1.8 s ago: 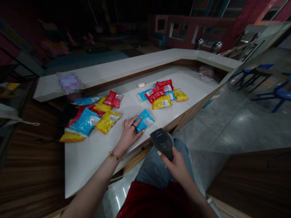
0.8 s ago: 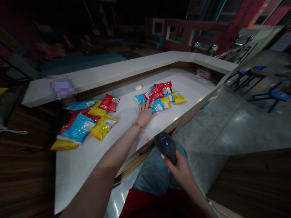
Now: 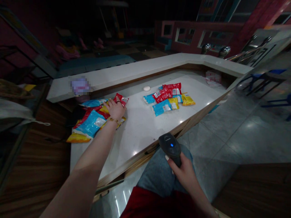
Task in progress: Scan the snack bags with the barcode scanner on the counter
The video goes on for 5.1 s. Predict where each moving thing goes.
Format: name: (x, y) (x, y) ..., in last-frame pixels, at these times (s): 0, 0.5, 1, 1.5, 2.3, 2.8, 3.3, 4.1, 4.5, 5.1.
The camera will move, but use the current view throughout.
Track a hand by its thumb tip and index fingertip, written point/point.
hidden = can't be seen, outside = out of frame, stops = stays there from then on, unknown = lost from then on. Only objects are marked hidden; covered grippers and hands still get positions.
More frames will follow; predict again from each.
black handheld barcode scanner: (170, 147) (172, 147) (171, 148) (165, 150) (165, 151) (166, 150) (171, 149) (169, 150) (168, 151) (164, 151)
red snack bag: (120, 100) (136, 109) (148, 127) (147, 127) (147, 127) (147, 126) (159, 98) (154, 105) stops
yellow snack bag: (120, 122) (120, 122) (120, 122) (120, 122) (120, 122) (120, 122) (120, 122) (119, 125) (142, 130) (147, 128)
left hand: (125, 107)/(117, 97) (136, 116)/(132, 105) (148, 137)/(151, 126) (146, 134)/(144, 121) (144, 133)/(144, 122) (145, 131)/(143, 120) (157, 104)/(153, 93) (126, 132)/(123, 122) (142, 136)/(141, 124) (146, 133)/(145, 121)
right hand: (168, 158)/(167, 156) (170, 159)/(169, 157) (169, 160)/(168, 157) (164, 162)/(162, 157) (164, 163)/(161, 156) (166, 163)/(163, 156) (169, 160)/(168, 157) (167, 162)/(166, 159) (167, 163)/(165, 158) (163, 164)/(161, 158)

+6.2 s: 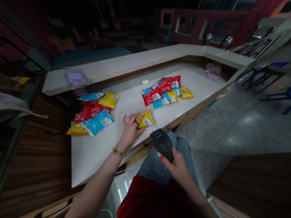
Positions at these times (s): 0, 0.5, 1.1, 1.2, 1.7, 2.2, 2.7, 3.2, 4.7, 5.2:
black handheld barcode scanner: (162, 143) (168, 140) (168, 140) (167, 141) (166, 143) (165, 143) (164, 142) (161, 143) (170, 140) (166, 141)
yellow snack bag: (145, 120) (158, 97) (156, 92) stops
blue snack bag: (98, 122) (98, 122) (98, 122) (98, 122) (101, 121) (122, 118) (142, 118) (142, 118) (166, 87) (169, 89)
left hand: (144, 126)/(144, 115) (156, 103)/(155, 93) (141, 117)/(137, 104) (128, 122)/(123, 109) (101, 129)/(95, 116) (121, 126)/(118, 115) (140, 126)/(138, 115) (140, 126)/(138, 115) (159, 93)/(158, 83) (121, 106)/(114, 96)
right hand: (161, 155)/(159, 151) (166, 150)/(165, 148) (165, 150)/(165, 150) (164, 151)/(164, 151) (163, 154)/(164, 153) (162, 153)/(162, 152) (162, 153)/(161, 150) (160, 154)/(158, 150) (168, 149)/(166, 146) (164, 151)/(164, 151)

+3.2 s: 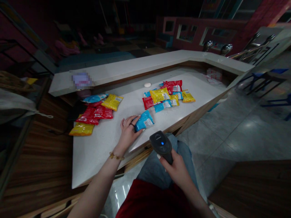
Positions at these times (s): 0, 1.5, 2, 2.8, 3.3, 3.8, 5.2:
black handheld barcode scanner: (162, 145) (171, 142) (167, 144) (166, 145) (165, 145) (159, 147) (168, 145)
blue snack bag: (144, 121) (169, 90) (171, 93) stops
yellow snack bag: (112, 102) (112, 102) (114, 100) (132, 115) (141, 123) (143, 124) (158, 85)
left hand: (142, 128)/(140, 117) (161, 96)/(160, 87) (124, 108)/(117, 98) (132, 122)/(129, 110) (140, 130)/(138, 119) (141, 132)/(141, 119) (155, 94)/(153, 83)
right hand: (161, 157)/(159, 153) (169, 152)/(167, 149) (165, 154)/(165, 154) (163, 155)/(163, 153) (163, 157)/(162, 152) (159, 159)/(157, 154) (166, 155)/(164, 151)

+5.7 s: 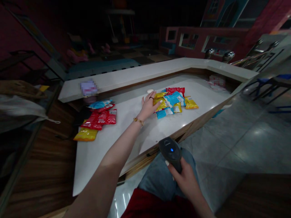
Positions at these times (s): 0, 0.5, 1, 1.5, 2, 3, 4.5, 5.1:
black handheld barcode scanner: (171, 152) (168, 154) (167, 154) (168, 154) (168, 155) (164, 154) (166, 154) (167, 155)
blue snack bag: (100, 105) (100, 106) (109, 109) (113, 111) (146, 134) (148, 134) (144, 103) (144, 103)
red snack bag: (109, 117) (109, 117) (109, 117) (109, 117) (109, 117) (109, 117) (109, 117) (114, 126)
left hand: (159, 103)/(157, 93) (115, 108)/(106, 99) (111, 115)/(106, 108) (113, 115)/(109, 108) (145, 140)/(145, 127) (144, 142)/(145, 128) (141, 108)/(142, 102) (121, 130)/(114, 120)
right hand: (169, 163)/(168, 162) (164, 165)/(167, 167) (163, 165)/(166, 166) (165, 165)/(167, 167) (165, 166)/(166, 164) (162, 167)/(160, 162) (164, 165)/(164, 165) (165, 167)/(165, 165)

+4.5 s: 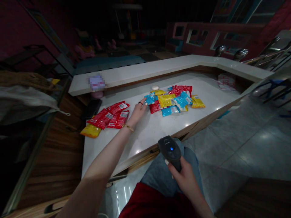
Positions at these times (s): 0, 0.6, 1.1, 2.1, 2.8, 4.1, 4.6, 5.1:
red snack bag: (119, 120) (122, 119) (151, 129) (152, 128) (151, 129) (161, 92) stops
red snack bag: (118, 107) (118, 107) (118, 107) (118, 107) (118, 107) (119, 107) (121, 107) (152, 126)
left hand: (147, 104)/(147, 98) (126, 124)/(120, 114) (149, 139)/(151, 126) (150, 137)/(150, 125) (149, 136)/(150, 125) (125, 115)/(122, 104) (122, 112)/(120, 103) (152, 133)/(150, 119)

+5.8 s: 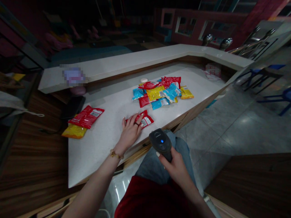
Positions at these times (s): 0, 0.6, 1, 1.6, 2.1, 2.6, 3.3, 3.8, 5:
red snack bag: (141, 121) (141, 121) (141, 119) (141, 119) (158, 86) stops
red snack bag: (87, 117) (87, 117) (87, 117) (87, 117) (87, 117) (87, 117) (104, 115) (141, 120) (141, 121)
left hand: (141, 125)/(143, 115) (143, 128)/(141, 115) (142, 127)/(141, 114) (142, 126)/(140, 114) (157, 89)/(154, 75) (111, 120)/(104, 109) (109, 120)/(103, 110) (138, 125)/(139, 115) (139, 127)/(139, 116)

